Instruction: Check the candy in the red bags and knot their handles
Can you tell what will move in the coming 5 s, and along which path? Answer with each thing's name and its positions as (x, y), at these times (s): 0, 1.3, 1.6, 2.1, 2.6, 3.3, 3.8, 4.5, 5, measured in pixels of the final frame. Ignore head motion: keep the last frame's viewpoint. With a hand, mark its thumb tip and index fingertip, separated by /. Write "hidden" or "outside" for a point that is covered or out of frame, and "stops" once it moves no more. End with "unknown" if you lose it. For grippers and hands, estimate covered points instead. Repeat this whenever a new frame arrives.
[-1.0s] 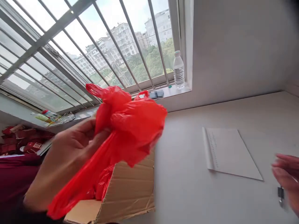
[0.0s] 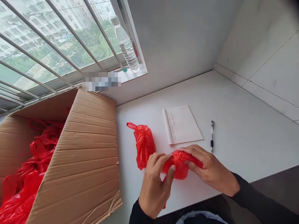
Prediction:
red plastic candy bag: (179, 165) (196, 165) (181, 167) (178, 163) (176, 168) (176, 170) (174, 165) (173, 175) (172, 167)
left hand: (168, 164)/(169, 155) (171, 171)/(165, 158) (163, 170)/(163, 165) (164, 177)/(160, 168) (156, 166)/(159, 164) (162, 165)/(164, 166) (156, 170)/(157, 172) (148, 173)/(151, 178) (167, 167)/(147, 148)

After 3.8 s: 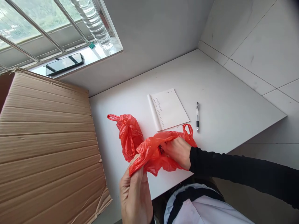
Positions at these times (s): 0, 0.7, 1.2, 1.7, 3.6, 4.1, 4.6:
red plastic candy bag: (161, 154) (161, 165) (159, 157) (162, 158) (166, 157) (166, 157) (164, 158)
left hand: (139, 168)/(141, 168) (130, 171)/(134, 176) (153, 160)/(128, 143) (156, 159)/(124, 144) (163, 161)/(133, 142) (160, 161)/(131, 143) (160, 165)/(129, 147)
right hand: (171, 150)/(165, 147) (183, 150)/(181, 157) (172, 154)/(166, 153) (179, 152)/(174, 154) (179, 152)/(178, 154) (181, 147)/(176, 146) (179, 154)/(176, 154)

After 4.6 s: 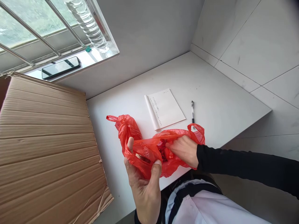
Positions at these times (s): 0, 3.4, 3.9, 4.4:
left hand: (159, 159)/(129, 143) (159, 159)/(129, 144) (158, 161)/(127, 147) (157, 163)/(121, 158)
right hand: (177, 150)/(174, 151) (181, 147)/(179, 147) (181, 150)/(180, 152) unknown

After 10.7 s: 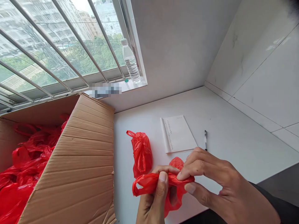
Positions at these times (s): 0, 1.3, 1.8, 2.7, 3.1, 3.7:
red plastic candy bag: (174, 187) (182, 187) (183, 185) (177, 186) stops
right hand: (187, 188)/(182, 189) (177, 176)/(168, 169) (177, 171)/(176, 174) (181, 171)/(181, 172) (183, 168)/(184, 172) (193, 155)/(191, 158)

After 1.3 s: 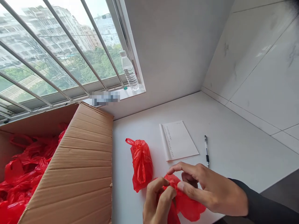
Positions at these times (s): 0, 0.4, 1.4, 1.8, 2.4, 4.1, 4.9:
red plastic candy bag: (185, 200) (185, 198) (179, 199) (179, 196) (179, 198) (196, 197) (204, 213)
red plastic candy bag: (142, 164) (142, 164) (142, 164) (142, 164) (142, 164) (145, 168) (153, 174)
right hand: (179, 187)/(169, 180) (179, 181)/(178, 185) (183, 182)/(182, 183) (185, 179)/(185, 183) (195, 163)/(193, 167) (196, 192)/(189, 189) (203, 184)/(190, 179)

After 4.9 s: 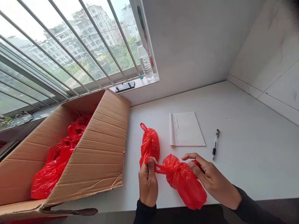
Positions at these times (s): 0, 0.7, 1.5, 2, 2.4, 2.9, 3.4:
red plastic candy bag: (185, 183) (186, 179) (178, 167) (172, 164) (171, 165) (166, 164) (169, 165)
red plastic candy bag: (150, 147) (152, 145) (151, 149) (145, 152) (148, 159) (141, 164) (143, 162)
left hand: (151, 159)/(157, 168) (171, 166)/(173, 163) (153, 162)/(150, 158) (142, 173)/(144, 165) (145, 177)/(149, 174) (141, 186)/(145, 185) (144, 181)/(137, 172)
right hand: (190, 162)/(182, 158) (188, 180)/(184, 174) (161, 139)/(162, 139) (153, 155)/(149, 137) (156, 141)/(159, 134) (142, 138)/(147, 137) (162, 147)/(166, 149)

